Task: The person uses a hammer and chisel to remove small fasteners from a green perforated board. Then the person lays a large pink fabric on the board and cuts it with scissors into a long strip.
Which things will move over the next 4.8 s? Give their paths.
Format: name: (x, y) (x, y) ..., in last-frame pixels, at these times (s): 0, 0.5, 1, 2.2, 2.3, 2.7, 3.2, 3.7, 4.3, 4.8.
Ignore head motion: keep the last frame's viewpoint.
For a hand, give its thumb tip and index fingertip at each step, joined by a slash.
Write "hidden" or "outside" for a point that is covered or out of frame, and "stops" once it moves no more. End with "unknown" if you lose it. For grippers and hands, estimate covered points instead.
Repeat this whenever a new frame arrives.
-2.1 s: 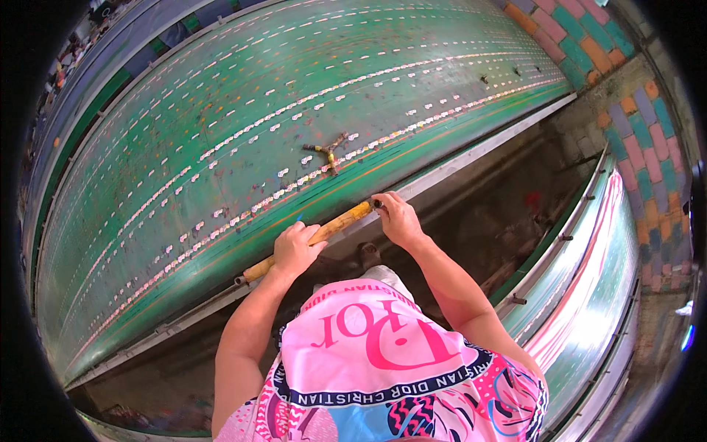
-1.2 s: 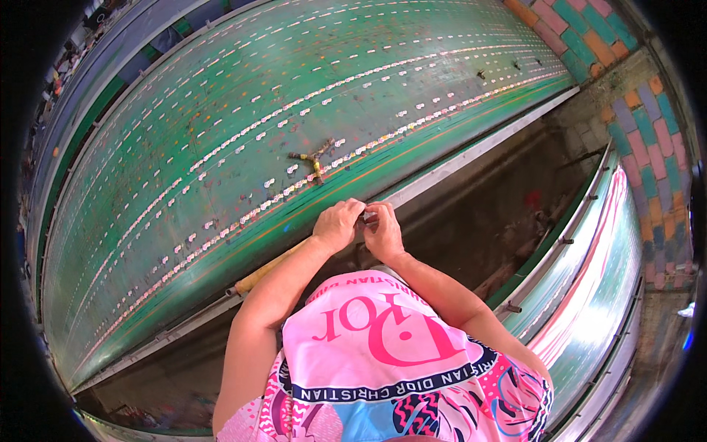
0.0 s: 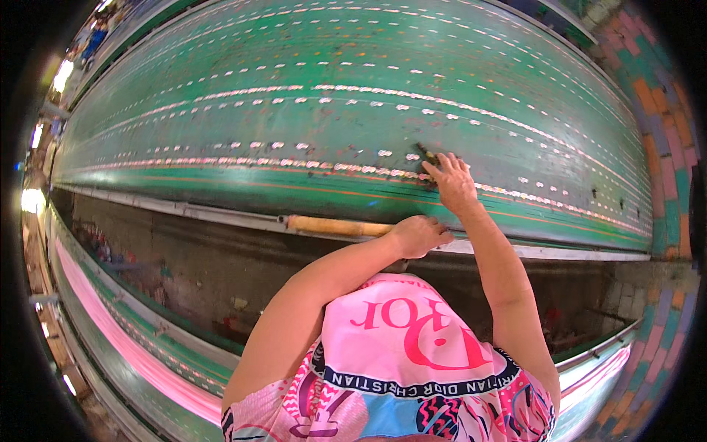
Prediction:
wooden stick with yellow tape: (362, 229) (357, 226) (348, 223) (356, 224) stops
Y-shaped socket wrench: (429, 160) (463, 254) (432, 269) (438, 266) (437, 264) (434, 263) (445, 288) (459, 268) (442, 270) (439, 263)
right hand: (438, 177)/(429, 162) (459, 244)/(472, 230) (427, 269)/(434, 261) (428, 265)/(437, 256) (427, 264)/(436, 257) (440, 257)/(422, 259) (432, 282)/(439, 280) (451, 257)/(449, 257) (436, 268)/(443, 267) (434, 265)/(439, 265)

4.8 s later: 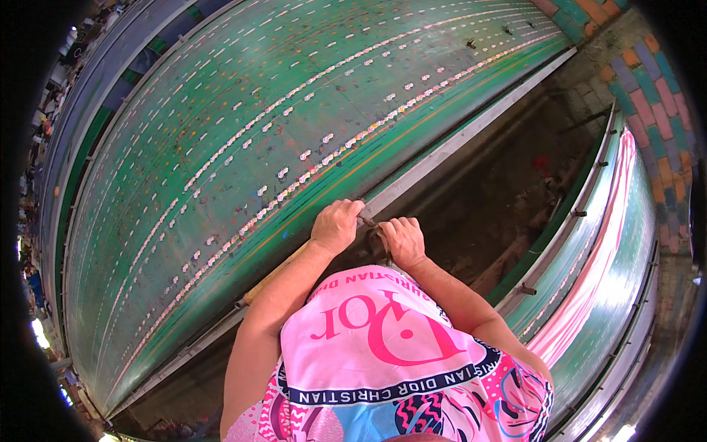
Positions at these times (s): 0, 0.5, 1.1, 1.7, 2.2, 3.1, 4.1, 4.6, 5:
wooden stick with yellow tape: (292, 256) (294, 260) (291, 257) (294, 260) (296, 260) (296, 258) (285, 247) (407, 164) (420, 167)
Y-shaped socket wrench: (379, 230) (385, 237) (386, 233) (384, 234) (379, 237) (412, 191) (428, 137) (421, 96) (421, 96)
left hand: (355, 216)/(360, 206) (355, 222)/(360, 210) (353, 218)/(357, 202) (356, 219)/(362, 206) (356, 218)/(360, 210) (347, 224)/(341, 212) (309, 231)/(300, 216) (432, 159)/(429, 140) (441, 163)/(439, 145)
right hand: (381, 232)/(384, 229) (373, 237)/(378, 240) (375, 235)/(384, 235) (376, 234)/(384, 233) (376, 230)/(379, 244) (397, 196)/(400, 192) (428, 147)/(425, 128) (450, 78)/(443, 66) (466, 55)/(461, 48)

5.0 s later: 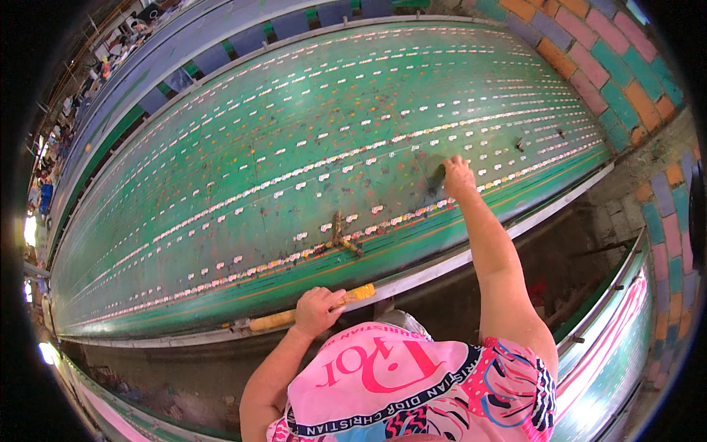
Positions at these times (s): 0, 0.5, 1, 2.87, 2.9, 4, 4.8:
wooden stick with yellow tape: (313, 309) (297, 313) (300, 308) (291, 312) (290, 313) (239, 322) hidden
Y-shaped socket wrench: (338, 239) (338, 239) (338, 239) (338, 239) (338, 239) (378, 313) (371, 314)
small metal rail clamp: (442, 169) (410, 260) (365, 294) (367, 300) stops
left hand: (342, 310)/(343, 294) (323, 314)/(323, 297) (328, 311)/(328, 293) (362, 294)/(370, 287) (362, 296)/(371, 288) (362, 289)/(371, 283) (359, 290)/(367, 283)
right hand: (448, 176)/(447, 165) (407, 262)/(408, 252) (377, 295)/(374, 282) (367, 302)/(376, 302) (368, 303)/(377, 304) (377, 315)/(381, 308) (376, 306)/(364, 311)

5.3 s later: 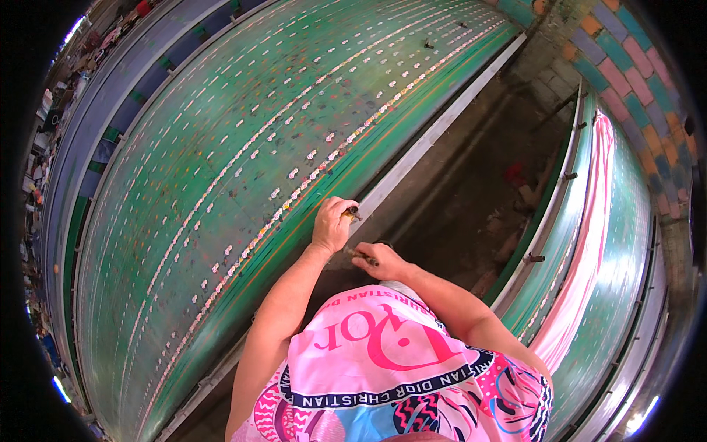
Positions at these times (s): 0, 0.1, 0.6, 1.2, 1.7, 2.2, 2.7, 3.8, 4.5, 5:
wooden stick with yellow tape: hidden hidden (261, 310) (261, 311) (265, 305) (297, 272) hidden (306, 265) (309, 264) (312, 264)
Y-shaped socket wrench: (362, 256) (366, 252) (379, 239) (374, 236) (379, 239) (386, 232) (363, 262) (390, 218) (398, 207) (375, 230)
left hand: (346, 212)/(354, 205) (348, 212)/(355, 205) (353, 220)/(361, 201) (353, 218)/(360, 206) (353, 221)/(358, 210) (354, 222)/(358, 212) (346, 219)/(357, 206) (340, 239)/(336, 228) (342, 242)/(338, 234) (343, 244)/(338, 235)
right hand: (355, 262)/(360, 258) (353, 258)/(357, 254) (373, 241)/(383, 239) (374, 238)/(382, 236) (369, 239)/(378, 240) (380, 225)/(383, 243) (356, 262)/(361, 262) (378, 222)/(384, 223) (389, 216)/(393, 213) (364, 241)/(366, 236)

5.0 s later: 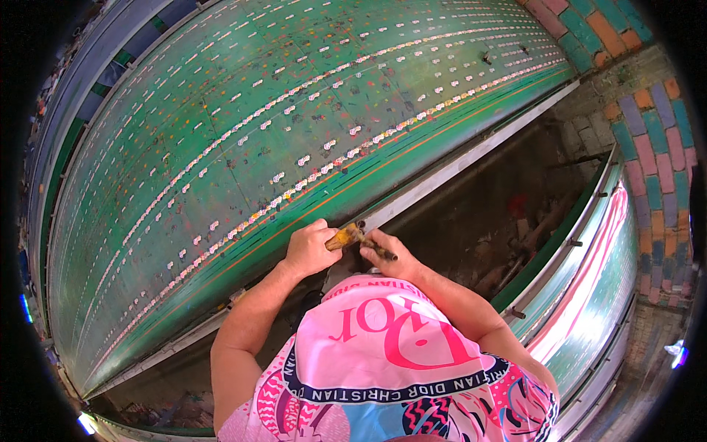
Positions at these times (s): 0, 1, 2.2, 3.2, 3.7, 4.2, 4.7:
wooden stick with yellow tape: (300, 261) (353, 208) (414, 186) (414, 184) (368, 214) (408, 187) (395, 195)
Y-shaped socket wrench: (376, 246) (444, 105) (441, 105) (441, 105) (441, 105) (441, 105) (427, 102)
small metal rail clamp: (486, 59) (486, 59) (485, 137) (475, 147) (474, 156) stops
left hand: (338, 248)/(335, 236) (394, 191)/(382, 166) (444, 178)/(433, 163) (454, 166)/(455, 139) (460, 157)/(470, 145) (462, 157)/(470, 146) (454, 159)/(461, 147)
right hand: (361, 252)/(364, 246) (447, 121)/(442, 101) (481, 146)/(476, 135) (469, 156)/(466, 146) (466, 165)/(468, 163) (471, 153)/(472, 156) (427, 120)/(421, 111)

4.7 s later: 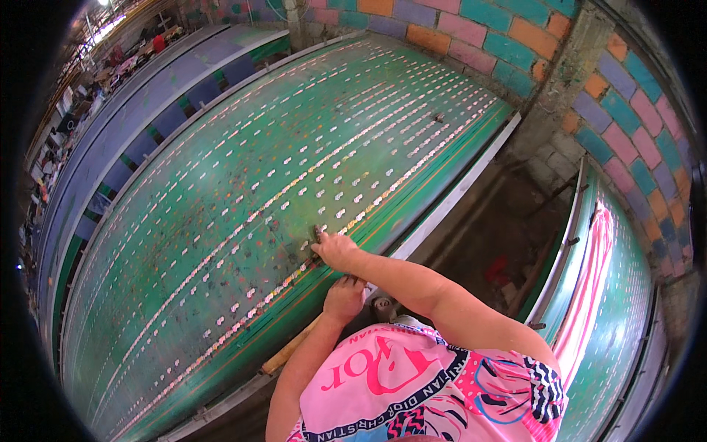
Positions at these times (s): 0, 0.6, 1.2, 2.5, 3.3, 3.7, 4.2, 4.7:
wooden stick with yellow tape: (300, 339) (268, 362) hidden (311, 327) stops
Y-shaped socket wrench: (317, 243) (394, 292) (383, 298) (402, 317) (396, 294) (391, 293) (394, 284) (427, 282)
left hand: (360, 290)/(365, 276) (363, 291)/(368, 276) (363, 292)/(366, 280) (353, 298)/(346, 287) (344, 309)/(335, 301) (343, 309)/(336, 301) stops
right hand: (328, 257)/(323, 248) (396, 297)/(391, 284) (387, 307)/(384, 294) (393, 320)/(397, 317) (382, 292)/(390, 291) (378, 291)/(385, 298) (377, 284)/(380, 297) (416, 280)/(414, 290)

